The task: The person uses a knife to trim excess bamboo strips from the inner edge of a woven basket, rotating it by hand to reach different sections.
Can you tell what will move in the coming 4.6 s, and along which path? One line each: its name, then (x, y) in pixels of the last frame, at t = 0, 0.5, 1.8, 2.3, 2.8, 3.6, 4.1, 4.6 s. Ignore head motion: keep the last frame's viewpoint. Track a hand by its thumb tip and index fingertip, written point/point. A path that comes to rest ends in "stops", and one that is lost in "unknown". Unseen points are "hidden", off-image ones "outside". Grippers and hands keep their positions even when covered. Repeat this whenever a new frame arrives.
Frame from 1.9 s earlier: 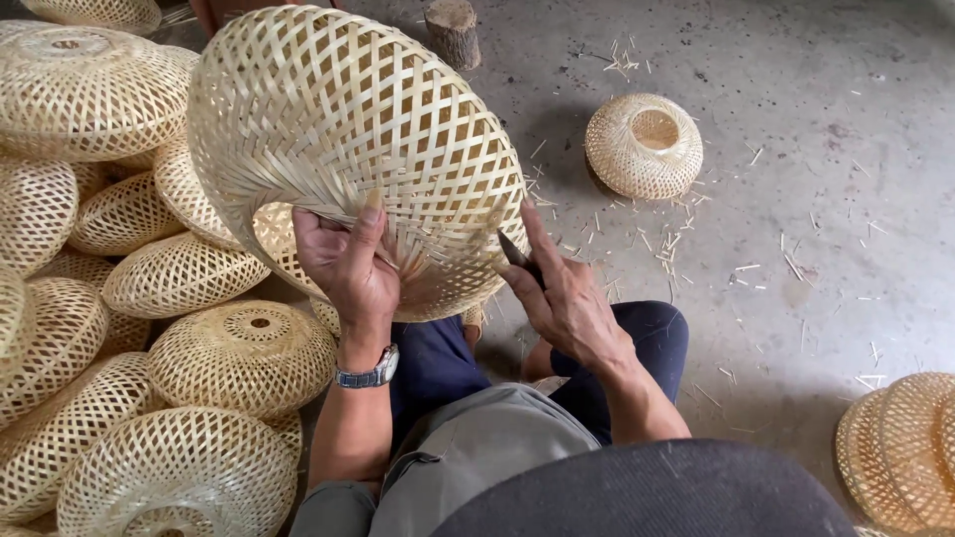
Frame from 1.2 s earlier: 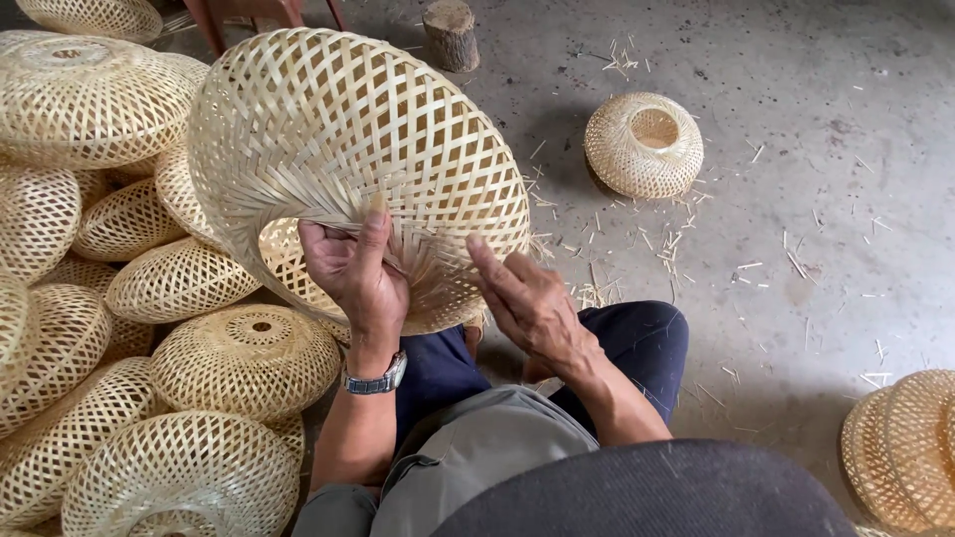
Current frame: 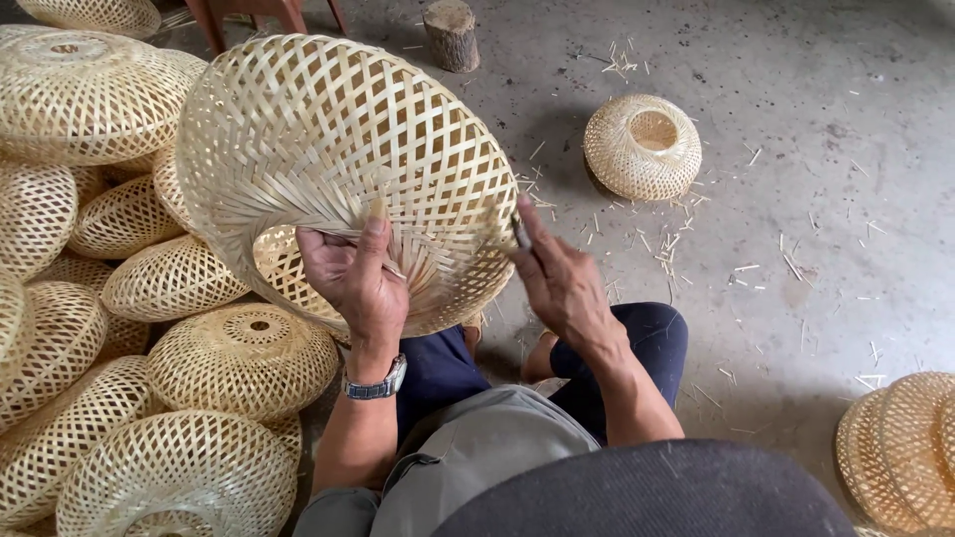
large woven bamboo basket: (348, 182) (327, 180) (333, 184) (339, 184) (333, 185) (329, 207) (318, 200) (320, 211)
knife with wooden handle: (525, 242) (523, 258) (518, 314) (482, 261) (480, 262) (517, 231) (471, 253) (464, 251)
left hand: (378, 218)/(337, 195) (379, 220)/(339, 204) (384, 204)/(343, 182) (388, 208)/(349, 185) (393, 210)/(350, 188) (397, 221)/(347, 205) (404, 226)/(346, 206) (404, 224)/(355, 209)
right hand: (515, 250)/(529, 192) (485, 270)/(468, 220) (457, 314)/(434, 272) (469, 279)/(479, 204) (468, 278)/(478, 204) (503, 230)/(515, 176) (457, 268)/(466, 204) (459, 261)/(458, 211)

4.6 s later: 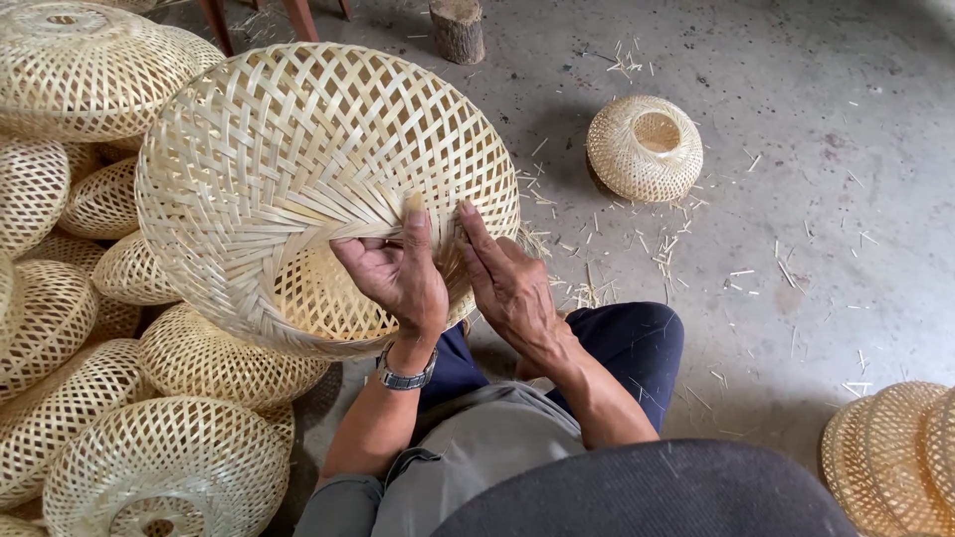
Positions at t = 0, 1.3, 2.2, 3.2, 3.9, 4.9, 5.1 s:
large woven bamboo basket: (328, 198) (370, 155) (355, 152) (320, 151) (359, 166) (399, 152) (397, 161)
knife with wooden handle: (472, 245) (522, 245) (551, 230) (499, 244) (497, 256) (550, 229) (545, 234)
left hand: (413, 214)/(363, 197) (434, 189)/(383, 154) (442, 181)/(390, 146) (434, 199)/(353, 168) (432, 202)/(375, 179) (449, 178)/(408, 148) (436, 176)/(394, 142)
right hand: (466, 254)/(467, 203) (509, 259)/(532, 185) (534, 230)/(546, 186) (483, 255)/(516, 188) (484, 263)/(491, 217) (518, 257)/(492, 211) (587, 187)/(619, 143)

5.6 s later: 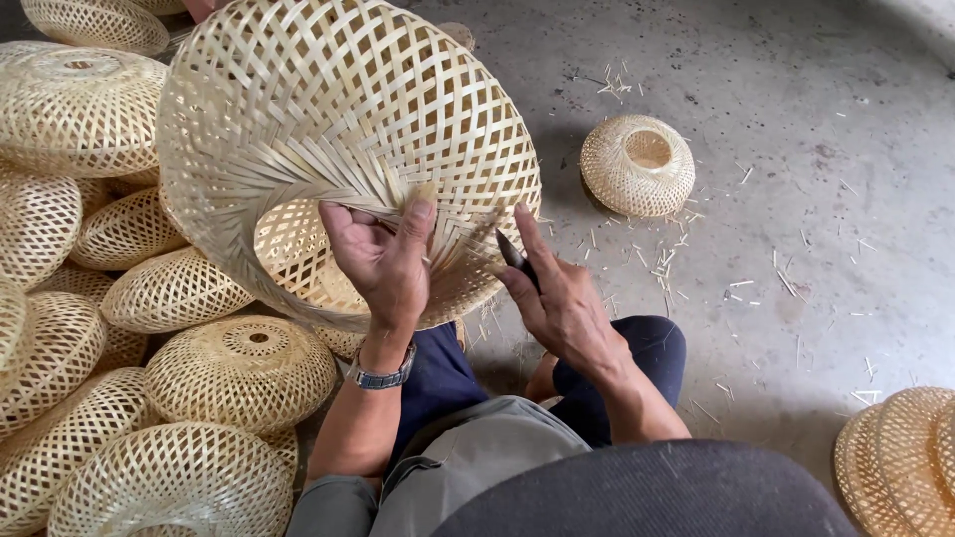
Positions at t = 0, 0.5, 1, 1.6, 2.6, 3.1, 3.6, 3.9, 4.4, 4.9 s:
large woven bamboo basket: (349, 161) (322, 168) (365, 189) (348, 183) (355, 193) (343, 201) (334, 218) (372, 200) stops
knife with wooden handle: (518, 258) (492, 252) (502, 260) (499, 255) (500, 257) (470, 249) (552, 248) (546, 302) (534, 311) (533, 314)
left hand: (422, 204)/(364, 166) (424, 212)/(354, 174) (427, 213)/(370, 182) (413, 214)/(357, 190) (406, 214)/(352, 190) (404, 217)/(351, 198) (378, 222)/(327, 205) (363, 206)/(333, 187) (409, 231)/(374, 186) (412, 259)/(369, 198)
right hand: (502, 276)/(526, 204) (480, 267)/(486, 203) (488, 272)/(486, 229) (487, 272)/(513, 204) (489, 268)/(505, 208) (462, 262)/(463, 209) (534, 213)/(544, 175) (528, 229)/(521, 208) (510, 238)/(505, 218) (514, 246)/(507, 223)

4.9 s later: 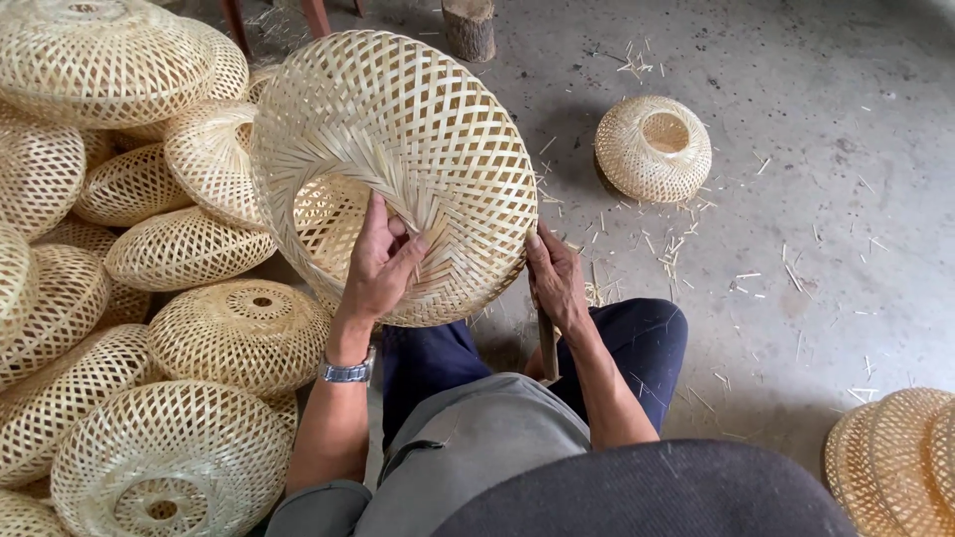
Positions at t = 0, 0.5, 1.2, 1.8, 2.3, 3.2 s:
large woven bamboo basket: (394, 179) (384, 161) (389, 166) (419, 165) (391, 158) (373, 156)
knife with wooden handle: (543, 306) (573, 263) (530, 266) (570, 329) (520, 269) (513, 259)
left hand: (427, 238)/(388, 173) (442, 239)/(409, 175) (446, 263)/(422, 178) (449, 230)/(421, 164) (454, 195)/(426, 178) (458, 211)/(417, 182)
right hand: (531, 235)/(525, 212) (543, 249)/(562, 217) (519, 277)/(527, 238) (580, 278)/(564, 236) (505, 287)/(542, 219) (500, 279)/(536, 216)

